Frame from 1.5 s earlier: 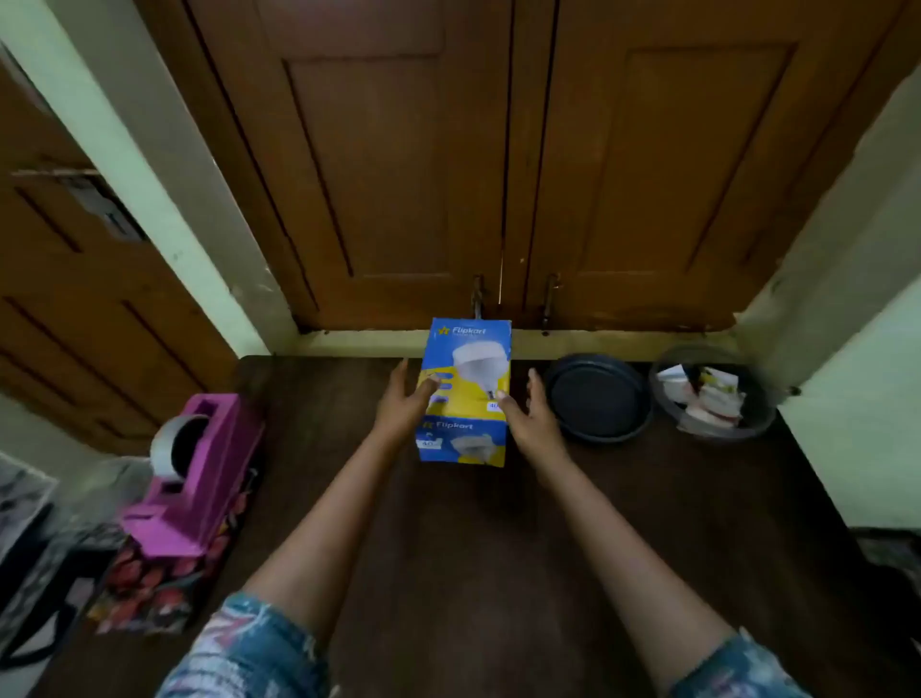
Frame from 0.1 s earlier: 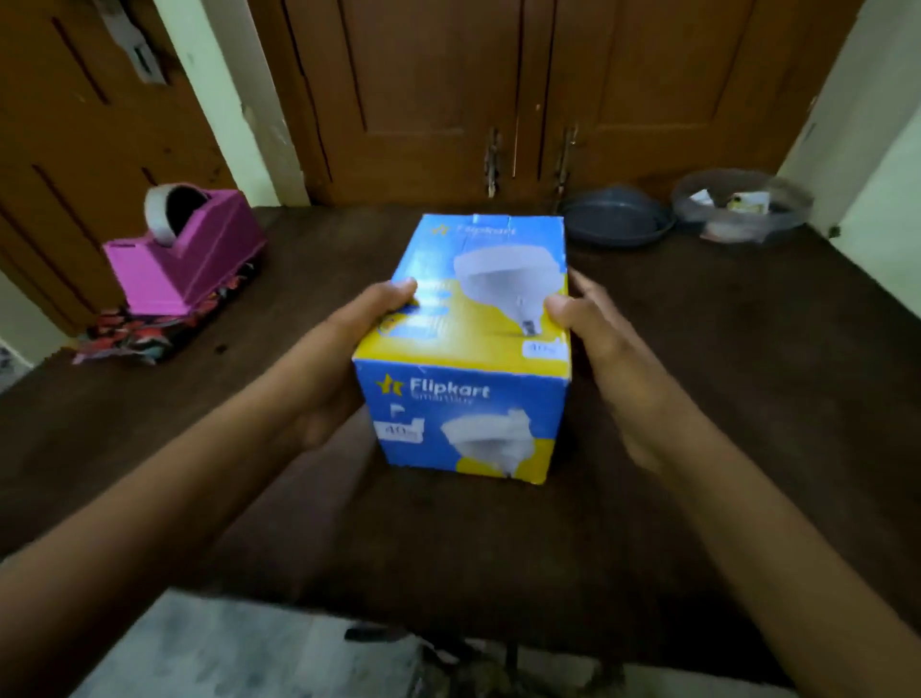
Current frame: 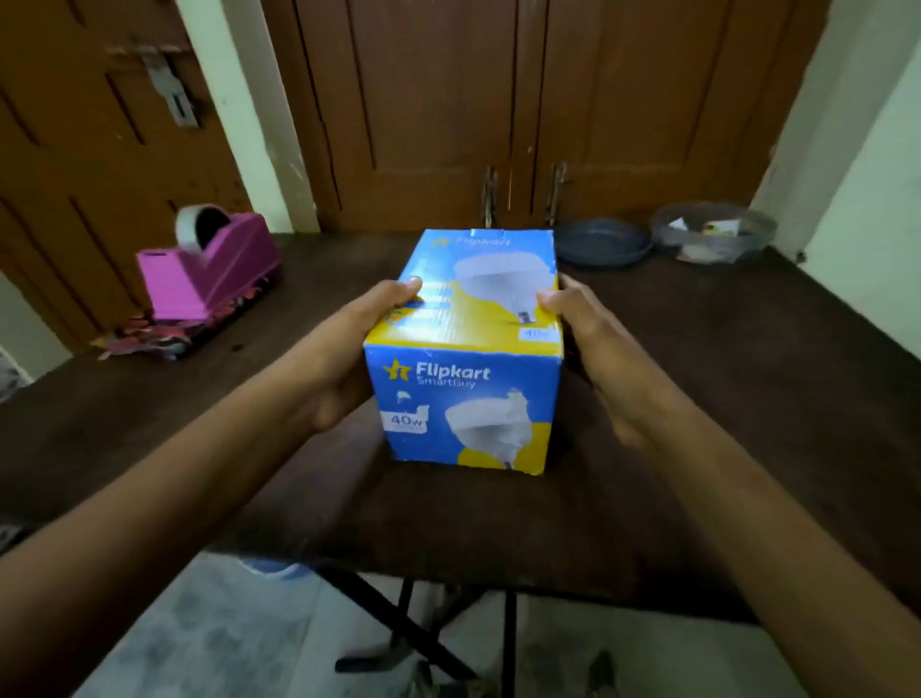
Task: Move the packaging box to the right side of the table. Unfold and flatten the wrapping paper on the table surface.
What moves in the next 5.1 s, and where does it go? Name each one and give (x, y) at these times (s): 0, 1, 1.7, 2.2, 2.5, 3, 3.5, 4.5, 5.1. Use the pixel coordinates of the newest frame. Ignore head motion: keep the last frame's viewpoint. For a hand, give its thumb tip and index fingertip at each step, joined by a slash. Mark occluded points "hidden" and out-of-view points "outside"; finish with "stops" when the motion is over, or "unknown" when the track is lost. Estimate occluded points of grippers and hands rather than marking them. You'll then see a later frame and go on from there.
blue and yellow light bulb box: (468, 345) (655, 403) (894, 413) (880, 417) stops
pink tape dispenser: (210, 265) (210, 265) (210, 265) (210, 265) (210, 265) (202, 265) (206, 268) (126, 399) (102, 439)
tulip-print wrapping paper: (173, 328) (173, 328) (173, 328) (173, 328) (173, 328) (194, 337) (199, 337) (138, 514) outside
left hand: (423, 288)/(448, 313) (702, 459)/(561, 303) (909, 386)/(847, 303) (390, 316)/(401, 288) (64, 329)/(84, 321) (149, 310)/(132, 327) (154, 307)/(148, 313) (88, 512)/(80, 471) outside
right hand: (527, 290)/(523, 268) (867, 350)/(839, 364) outside (516, 357)/(573, 293) (231, 329)/(258, 290) (183, 296)/(203, 263) (187, 279)/(208, 260) (116, 411)/(163, 365) (118, 450)/(157, 420)

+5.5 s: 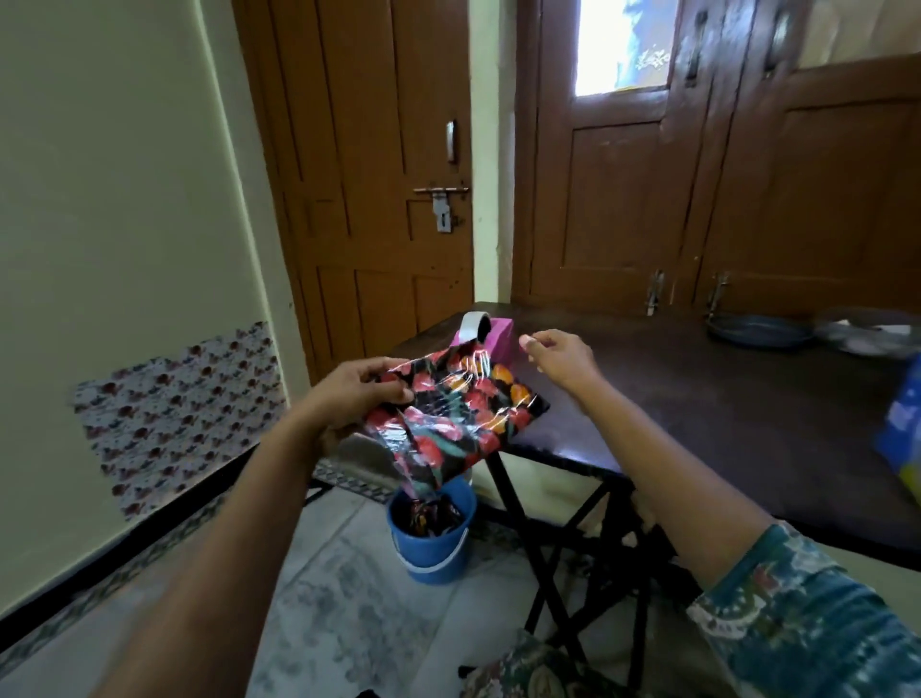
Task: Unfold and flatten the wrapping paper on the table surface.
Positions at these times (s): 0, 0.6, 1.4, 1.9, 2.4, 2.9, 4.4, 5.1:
tulip-print wrapping paper: (449, 414) (649, 379) (655, 334) (671, 320) (644, 332) (681, 350) (674, 348) (671, 375)
left hand: (411, 397)/(417, 372) (605, 355)/(591, 330) (652, 330)/(660, 324) (653, 341)/(666, 342) (658, 358)/(667, 355) (641, 356)/(651, 361) (610, 328)/(611, 318) (641, 327)/(638, 318)
right hand: (520, 335)/(525, 342) (714, 374)/(723, 362) (651, 376)/(652, 344) (658, 376)/(670, 346) (658, 376)/(671, 356) (741, 344)/(728, 346) (751, 309)/(747, 313) (678, 302)/(704, 291)

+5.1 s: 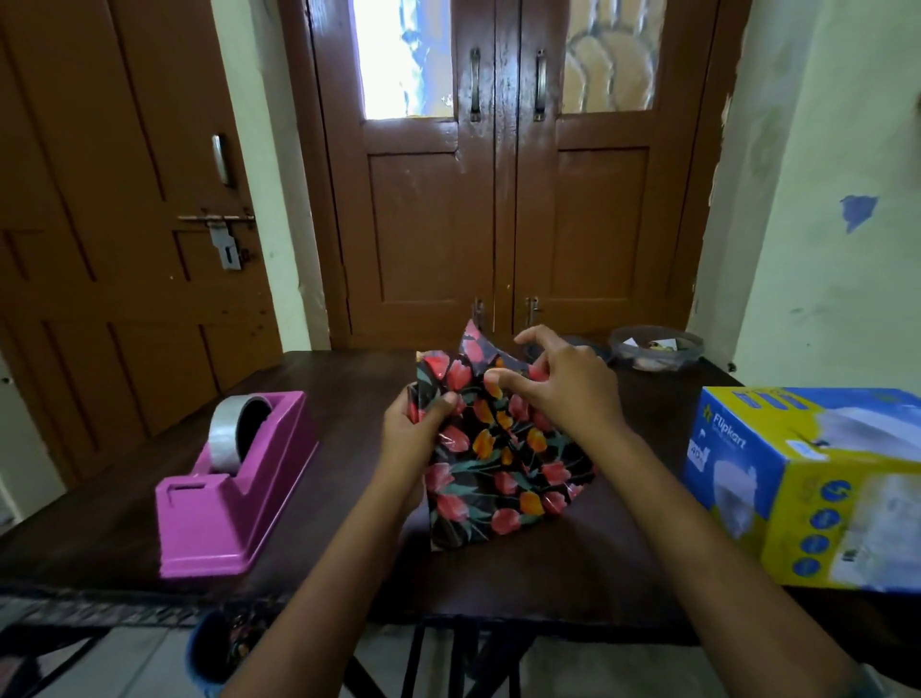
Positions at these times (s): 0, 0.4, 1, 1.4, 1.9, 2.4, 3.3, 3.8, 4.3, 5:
tulip-print wrapping paper: (497, 446) (487, 431) (467, 338) (498, 439) (506, 457) (504, 458) (508, 487) (513, 499) (473, 462) (484, 493)
left hand: (456, 393)/(453, 381) (386, 383)/(393, 382) (371, 304)/(359, 290) (492, 491)/(499, 450) (492, 473)/(487, 486) (491, 455)/(494, 470) (479, 395)/(479, 426) (500, 435)/(507, 417) (419, 393)/(428, 369) (523, 415)/(529, 358)
right hand: (489, 364)/(516, 344) (569, 354)/(579, 382) (576, 322)/(579, 325) (519, 423)/(504, 428) (524, 457)/(537, 438) (524, 477)/(558, 434) (544, 430)/(541, 436) (540, 450)/(548, 442) (541, 453)/(533, 446) (537, 387)/(532, 381)

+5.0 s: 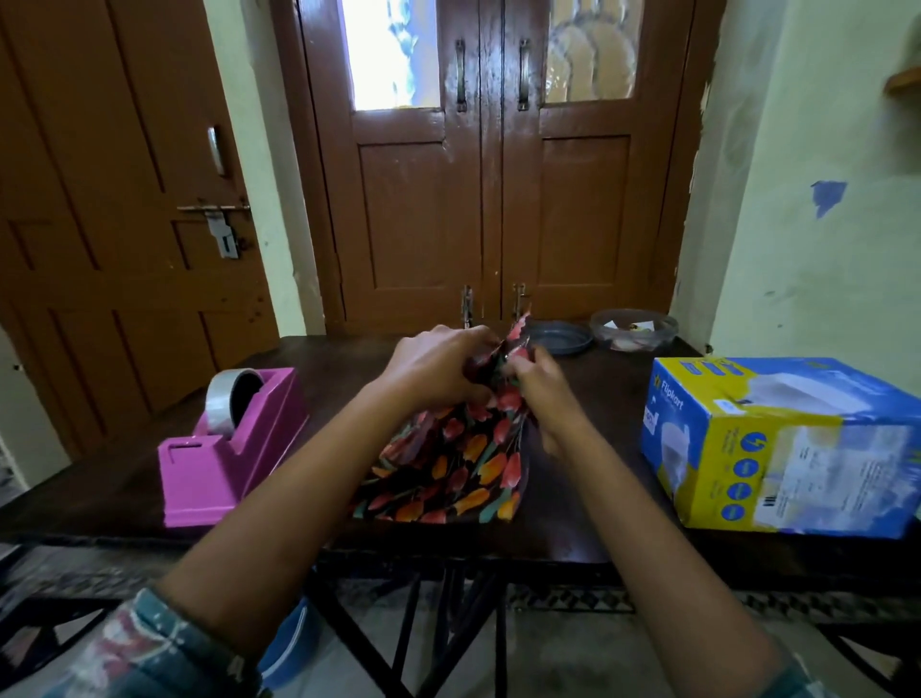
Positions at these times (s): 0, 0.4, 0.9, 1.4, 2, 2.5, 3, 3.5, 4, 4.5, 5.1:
tulip-print wrapping paper: (453, 453) (457, 405) (451, 399) (464, 373) (449, 354) (394, 393) (456, 377) (454, 384) (470, 392) (446, 426) (452, 431)
left hand: (488, 384)/(496, 333) (356, 311)/(362, 312) (323, 324)/(312, 309) (332, 303)/(321, 311) (284, 324)/(289, 314) (305, 352)/(316, 327) (293, 390)/(309, 392) (358, 392)/(367, 402) (455, 483)/(477, 438) (476, 395)/(486, 380) (509, 417)/(523, 400)
right hand: (501, 359)/(498, 354) (549, 342)/(550, 353) (583, 337)/(594, 331) (593, 280)/(588, 271) (613, 317)/(589, 327) (403, 383)/(417, 327) (511, 252)/(501, 255) (481, 246)/(468, 221) (496, 264)/(484, 243) (475, 294)/(462, 277) (495, 341)/(488, 267)

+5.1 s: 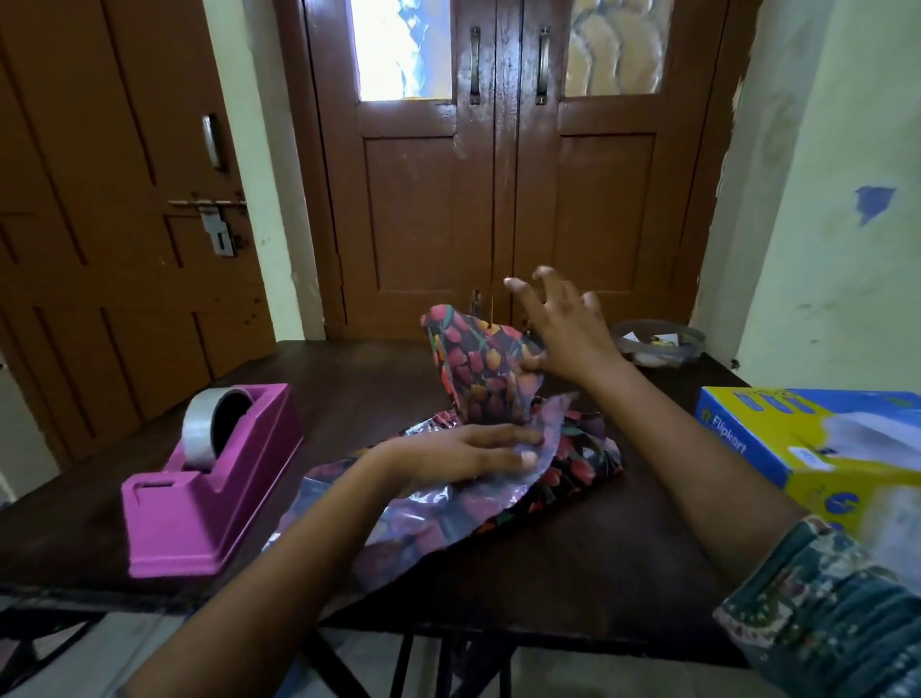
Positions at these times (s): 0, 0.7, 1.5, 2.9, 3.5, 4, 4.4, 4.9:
tulip-print wrapping paper: (468, 468) (459, 482) (484, 481) (474, 505) (474, 498) (472, 487) (475, 492) (471, 499)
left hand: (536, 454)/(550, 432) (499, 374)/(485, 391) (509, 444)/(512, 437) (455, 451)/(442, 419) (435, 407)/(425, 387) (436, 413)/(427, 390) (441, 426)/(430, 399) (415, 506)/(404, 462)
right hand: (515, 360)/(509, 276) (543, 440)/(543, 416) (585, 498)/(599, 477) (503, 453)/(518, 421) (500, 413)/(510, 401) (514, 409)/(534, 391) (510, 439)/(534, 414) (509, 503)/(525, 462)

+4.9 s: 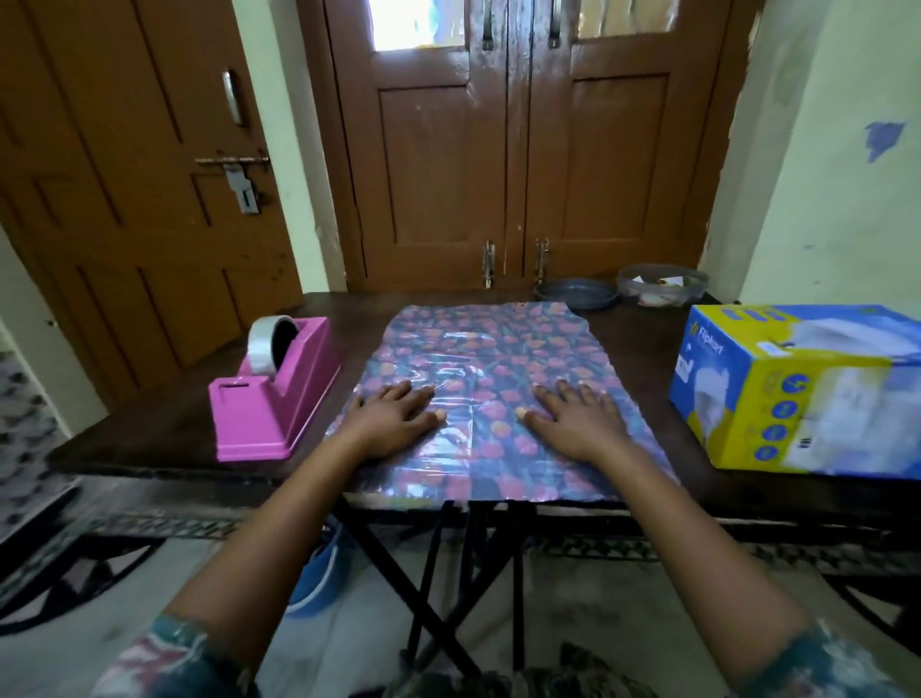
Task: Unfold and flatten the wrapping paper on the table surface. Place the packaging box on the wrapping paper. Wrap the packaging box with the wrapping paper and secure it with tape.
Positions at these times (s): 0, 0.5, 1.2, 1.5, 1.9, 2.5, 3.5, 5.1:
blue and yellow light bulb box: (800, 389) (800, 389) (786, 393) (690, 329) (491, 321) (483, 343) (482, 339) (481, 378)
tulip-print wrapping paper: (489, 400) (497, 408) (497, 408) (497, 408) (497, 408) (497, 408) (497, 408) (483, 280)
left hand: (441, 413)/(430, 382) (574, 341)/(562, 296) (764, 308)/(716, 317) (656, 258)/(621, 255) (440, 248)/(429, 256) (431, 299)/(435, 292) (417, 301)/(424, 292) (414, 294)/(404, 299)
right hand: (521, 410)/(535, 381) (647, 283)/(657, 251) (897, 320)/(887, 356) (776, 272)/(777, 294) (541, 276)/(542, 277) (531, 291)/(532, 308) (539, 293)/(539, 299) (556, 298)/(559, 316)

